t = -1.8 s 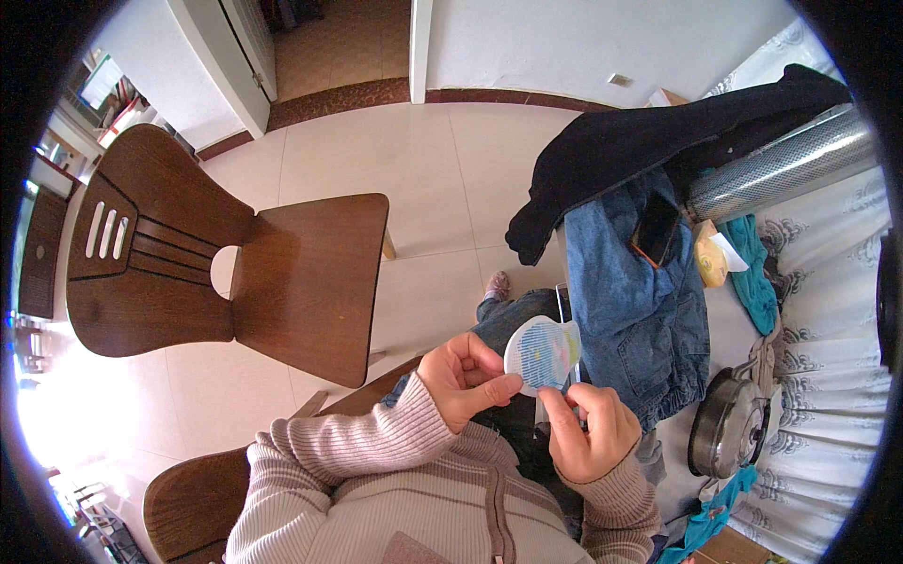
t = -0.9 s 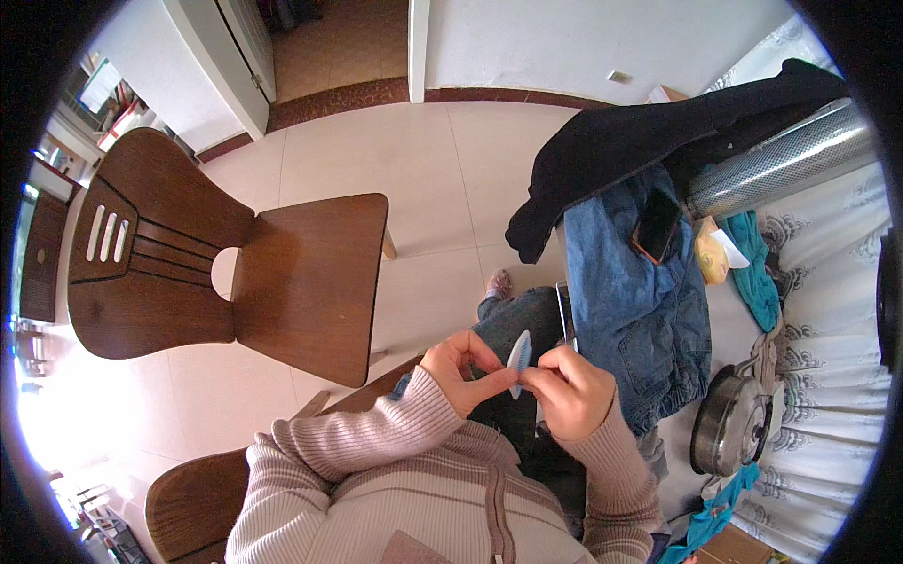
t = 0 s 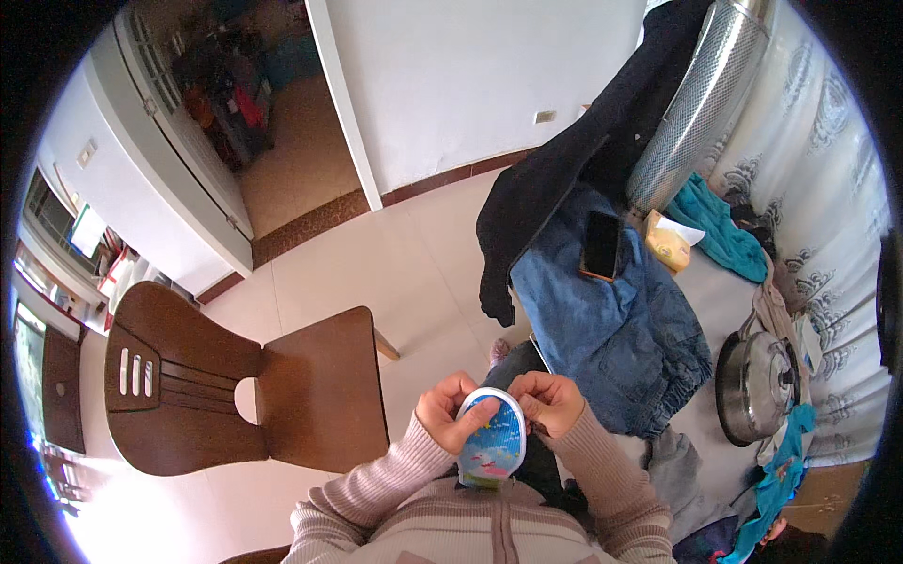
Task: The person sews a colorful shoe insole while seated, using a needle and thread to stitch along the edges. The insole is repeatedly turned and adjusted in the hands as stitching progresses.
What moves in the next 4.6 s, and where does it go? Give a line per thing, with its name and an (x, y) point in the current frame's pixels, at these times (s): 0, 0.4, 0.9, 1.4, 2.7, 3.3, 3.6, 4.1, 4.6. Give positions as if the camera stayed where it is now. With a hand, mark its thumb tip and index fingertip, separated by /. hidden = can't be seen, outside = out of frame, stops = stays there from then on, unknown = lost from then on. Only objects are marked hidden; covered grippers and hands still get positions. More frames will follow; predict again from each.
sewing needle with blue thread: hidden (569, 405) (604, 406) (568, 381) (517, 400) (518, 399) (518, 399) (513, 397) hidden
left hand: (496, 404)/(482, 406) (488, 393)/(478, 399) (476, 394)/(461, 388) (482, 398)/(469, 387) (484, 419)/(468, 400) (483, 418)/(468, 399) (481, 413)/(468, 399) (483, 412)/(472, 400) (491, 420)/(473, 403)
right hand: (517, 398)/(510, 404) (517, 415)/(520, 401) (596, 408)/(587, 401) (585, 379)/(580, 364) (547, 422)/(522, 401) (549, 421)/(524, 399) (552, 422)/(525, 398) (549, 420)/(525, 399) (528, 422)/(519, 392)

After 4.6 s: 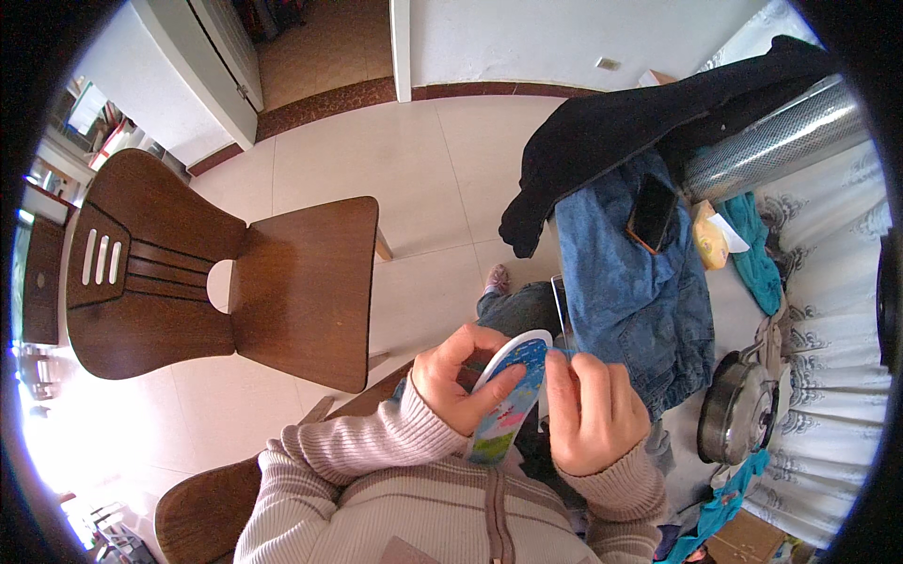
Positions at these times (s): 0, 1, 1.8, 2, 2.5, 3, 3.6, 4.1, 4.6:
colorful embroidered shoe insole: (509, 398) (522, 399) (515, 395) (513, 393) (472, 417) (466, 418) (467, 419) (467, 418) (488, 416)
sewing needle with blue thread: hidden hidden (594, 346) (614, 345) hidden hidden hidden hidden (509, 410)
left hand: (519, 376)/(502, 350) (524, 363)/(520, 349) (512, 353)/(514, 342) (508, 344)/(514, 351) (436, 333)/(456, 377) (439, 336)/(460, 382) (444, 337)/(462, 382) (446, 339)/(465, 382) (460, 343)/(480, 372)
right hand: (564, 391)/(567, 356) (579, 343)/(556, 353) (605, 331)/(602, 322) (621, 335)/(621, 327) (514, 418)/(504, 398) (506, 428)/(491, 404) (504, 434)/(492, 409) (507, 438)/(495, 413) (543, 435)/(535, 406)

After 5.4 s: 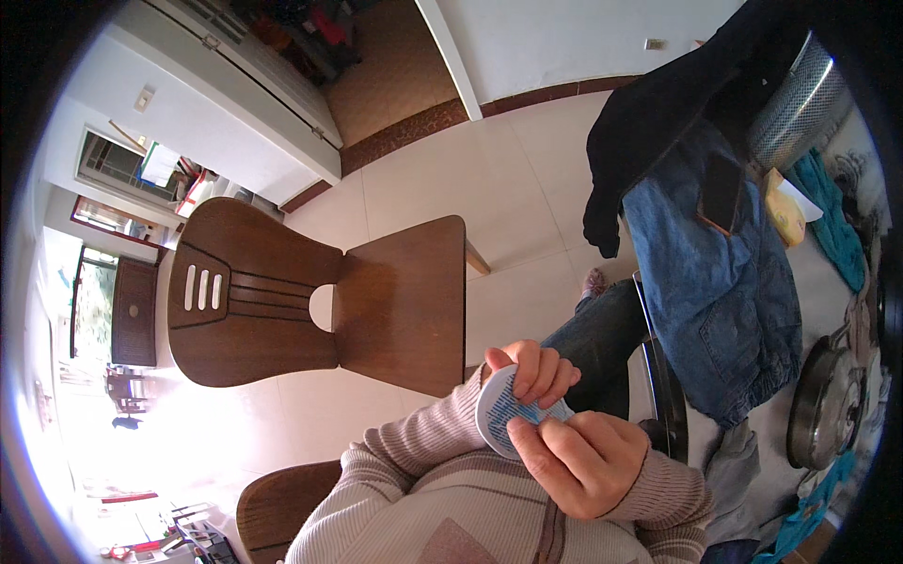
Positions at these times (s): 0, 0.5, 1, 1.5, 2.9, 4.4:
colorful embroidered shoe insole: (518, 412) (519, 411) (522, 408) (523, 408) (522, 410) (563, 410)
left hand: (480, 348)/(509, 398) (479, 349)/(510, 396) (479, 346)/(513, 390) (480, 346)/(513, 390) (478, 349)/(511, 390) (555, 377)/(557, 367)
right hand: (520, 447)/(517, 427) (514, 447)/(513, 426) (523, 445)/(525, 424) (520, 447)/(522, 425) (519, 452)/(521, 430) (603, 430)/(598, 405)

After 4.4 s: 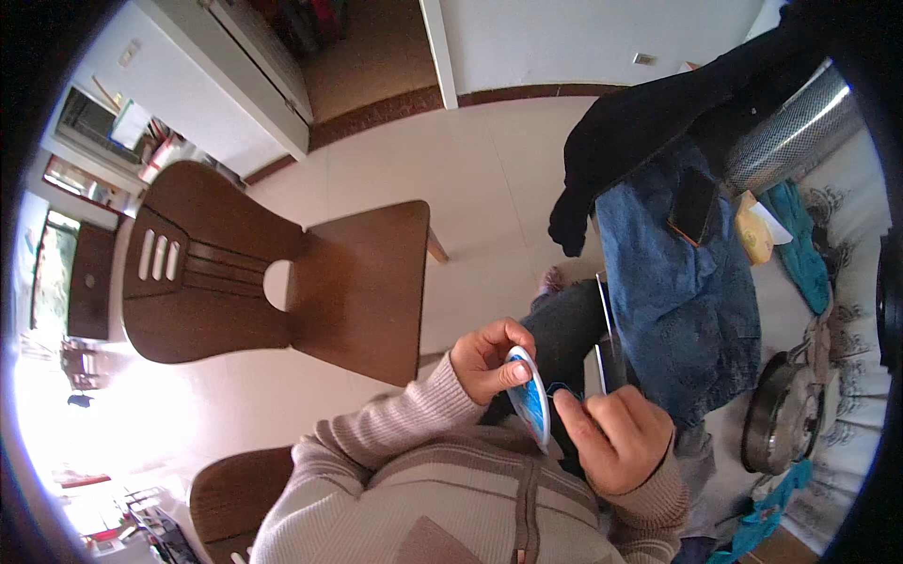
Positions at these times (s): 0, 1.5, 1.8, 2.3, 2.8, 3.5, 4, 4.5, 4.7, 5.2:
sewing needle with blue thread: (550, 395) hidden hidden (612, 357) (611, 362) (560, 369) hidden hidden hidden hidden
left hand: (525, 367)/(525, 358) (538, 346)/(519, 365) (534, 350)/(517, 362) (522, 357)/(509, 371) (517, 351)/(507, 363) (519, 352)/(518, 353) stops
right hand: (573, 423)/(570, 397) (564, 376)/(573, 353) (558, 372)/(557, 358) (602, 360)/(605, 348) (624, 354)/(631, 345) (576, 386)/(569, 370) (569, 391)/(559, 369) stops

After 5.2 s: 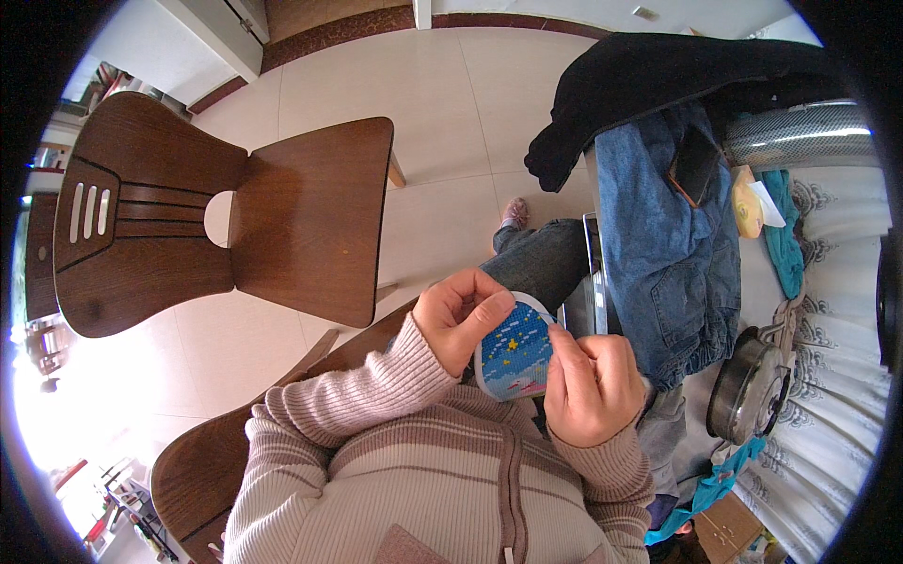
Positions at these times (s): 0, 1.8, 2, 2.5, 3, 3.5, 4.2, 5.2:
colorful embroidered shoe insole: (515, 352) (540, 331) (522, 310) (516, 310) (508, 314) (513, 311) (546, 340) (554, 374)
left hand: (509, 300)/(505, 306) (526, 352)/(543, 330) (519, 363)/(549, 349) (525, 373)/(549, 370) (529, 370)/(551, 366) (514, 374)/(557, 365) (529, 351)/(549, 339) (553, 311)/(552, 315)
right hand: (563, 352)/(560, 330) (572, 343)/(571, 330) (566, 341)/(571, 332) (566, 350)/(573, 342) (558, 352)/(566, 345) (560, 358)/(563, 350) (556, 351)/(561, 346) (595, 325)/(581, 317)

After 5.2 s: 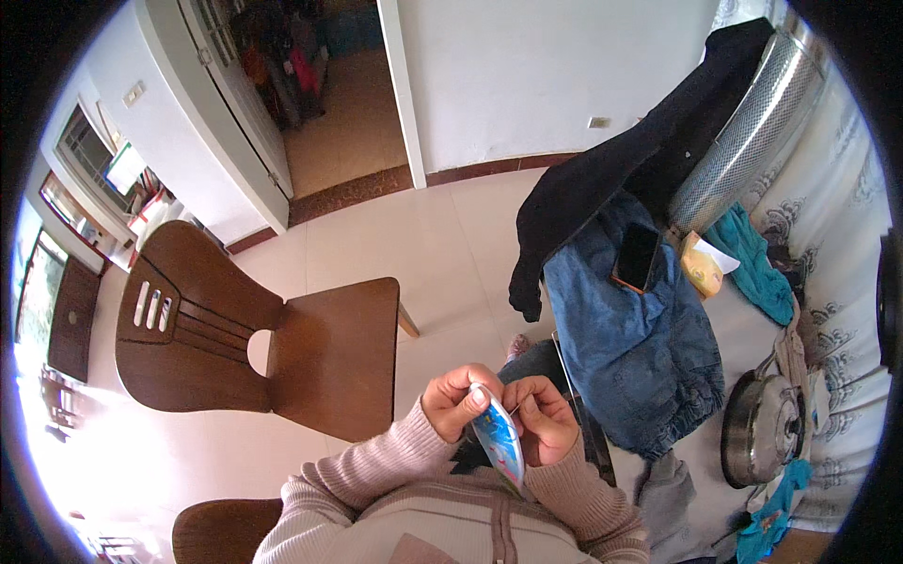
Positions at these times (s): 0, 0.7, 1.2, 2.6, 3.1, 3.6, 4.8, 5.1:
colorful embroidered shoe insole: (499, 440) (505, 434) (521, 433) (498, 421) (477, 414) (475, 416) (470, 421) (469, 421)
sewing needle with blue thread: hidden hidden (552, 383) (571, 389) (532, 371) (518, 380) (482, 373) (479, 371)
left hand: (486, 393)/(495, 400) (492, 394)/(490, 398) (501, 389)/(500, 400) (490, 390)/(488, 380) (472, 372)/(467, 361) (464, 371)/(455, 364) (465, 378)/(452, 374) (467, 378)/(454, 375)
right hand: (527, 402)/(516, 398) (523, 404)/(515, 394) (556, 378)/(543, 372) (571, 387)/(574, 374) (526, 379)/(527, 369) (516, 384)/(518, 376) (500, 391)/(498, 369) (500, 396)/(496, 368)

